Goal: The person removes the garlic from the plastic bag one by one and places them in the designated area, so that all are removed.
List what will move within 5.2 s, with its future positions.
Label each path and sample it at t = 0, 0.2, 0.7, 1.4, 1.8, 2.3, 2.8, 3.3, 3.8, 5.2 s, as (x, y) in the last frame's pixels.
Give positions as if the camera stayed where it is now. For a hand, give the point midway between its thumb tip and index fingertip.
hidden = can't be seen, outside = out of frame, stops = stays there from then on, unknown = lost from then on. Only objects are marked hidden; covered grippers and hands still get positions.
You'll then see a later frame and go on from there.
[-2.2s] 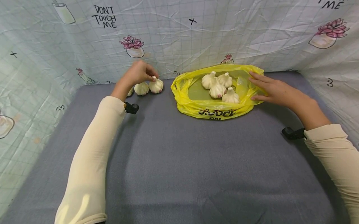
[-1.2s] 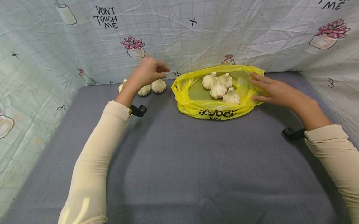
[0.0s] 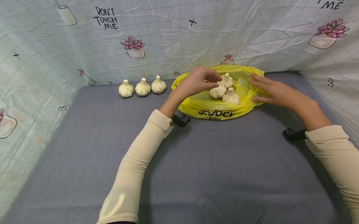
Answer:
white garlic bulb: (231, 98) (231, 98) (231, 98) (231, 98) (231, 98) (231, 97) (221, 95) (209, 93) (196, 94) (159, 96)
left hand: (220, 83) (226, 85) (234, 88) (234, 90) (234, 90) (234, 88) (223, 86) (209, 84) (197, 85) (157, 87)

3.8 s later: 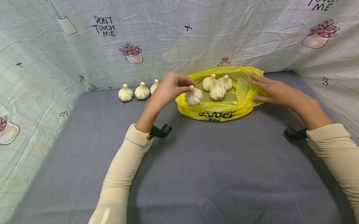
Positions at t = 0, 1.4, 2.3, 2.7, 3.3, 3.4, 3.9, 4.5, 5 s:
white garlic bulb: (194, 96) (158, 100) (138, 102) (131, 103) (125, 103) (124, 103) (122, 104) (121, 105) (120, 106)
left hand: (194, 87) (155, 90) (135, 93) (127, 95) (120, 94) (120, 94) (118, 95) (117, 96) (115, 98)
right hand: (250, 91) (242, 91) stops

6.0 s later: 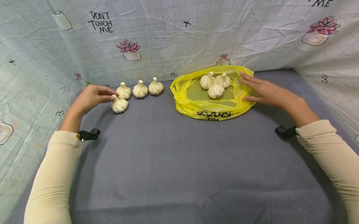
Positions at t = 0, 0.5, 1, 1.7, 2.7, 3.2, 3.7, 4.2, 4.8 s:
left hand: (114, 96) (115, 96) (129, 86) (185, 78) (217, 81) (228, 86) (228, 87) (227, 86) (219, 87)

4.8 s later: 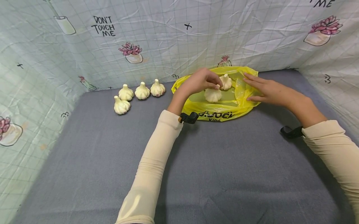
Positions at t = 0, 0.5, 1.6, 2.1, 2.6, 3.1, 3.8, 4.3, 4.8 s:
white garlic bulb: (213, 95) (206, 95) (193, 96) (187, 95) (180, 97) (173, 99) (164, 100) (160, 100) (156, 100)
left hand: (220, 88) (212, 89) (198, 88) (191, 88) (184, 88) (176, 91) (167, 92) (162, 92) (158, 93)

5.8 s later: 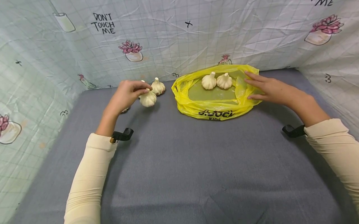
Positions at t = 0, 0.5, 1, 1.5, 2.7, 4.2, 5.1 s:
white garlic bulb: (148, 98) (143, 100) (141, 101) stops
left hand: (149, 90) (143, 91) (140, 92) (139, 92) (137, 92) (139, 86) (191, 69)

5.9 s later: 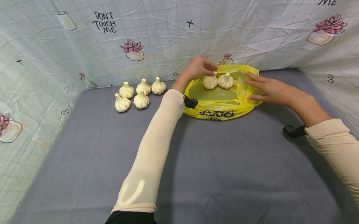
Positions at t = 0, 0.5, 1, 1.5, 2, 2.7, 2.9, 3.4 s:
white garlic bulb: (210, 82) (210, 81) (210, 81) (209, 80) (204, 74) (188, 75) (184, 77) (172, 83)
left hand: (215, 71) (215, 73) (213, 72) (213, 71) (207, 64) (190, 64) (185, 67) (173, 73)

